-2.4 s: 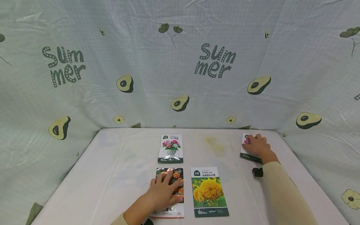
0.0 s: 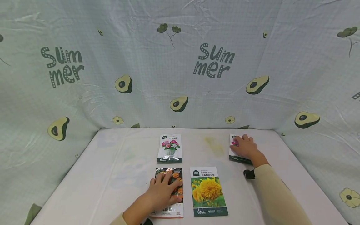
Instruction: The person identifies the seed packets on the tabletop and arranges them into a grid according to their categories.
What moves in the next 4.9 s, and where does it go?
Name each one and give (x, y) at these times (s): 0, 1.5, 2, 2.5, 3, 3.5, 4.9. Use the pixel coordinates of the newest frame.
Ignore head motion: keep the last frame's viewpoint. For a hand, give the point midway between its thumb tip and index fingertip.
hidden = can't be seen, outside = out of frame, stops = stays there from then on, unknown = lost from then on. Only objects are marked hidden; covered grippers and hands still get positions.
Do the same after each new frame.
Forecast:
seed packet with purple-pink flowers: (241, 149) (235, 149) (233, 149) (230, 150) (229, 149) (225, 149) (219, 149)
right hand: (230, 143) (224, 144) (222, 144) (220, 144) (218, 145) (215, 144) (208, 144)

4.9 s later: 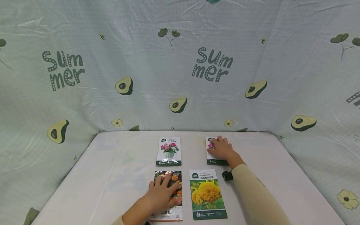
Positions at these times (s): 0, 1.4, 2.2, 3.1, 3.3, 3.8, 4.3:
seed packet with purple-pink flowers: (218, 151) (212, 151) (208, 151) (203, 152) (203, 152) stops
right hand: (207, 146) (201, 146) (197, 146) (193, 147) (192, 147) (190, 147) (189, 146)

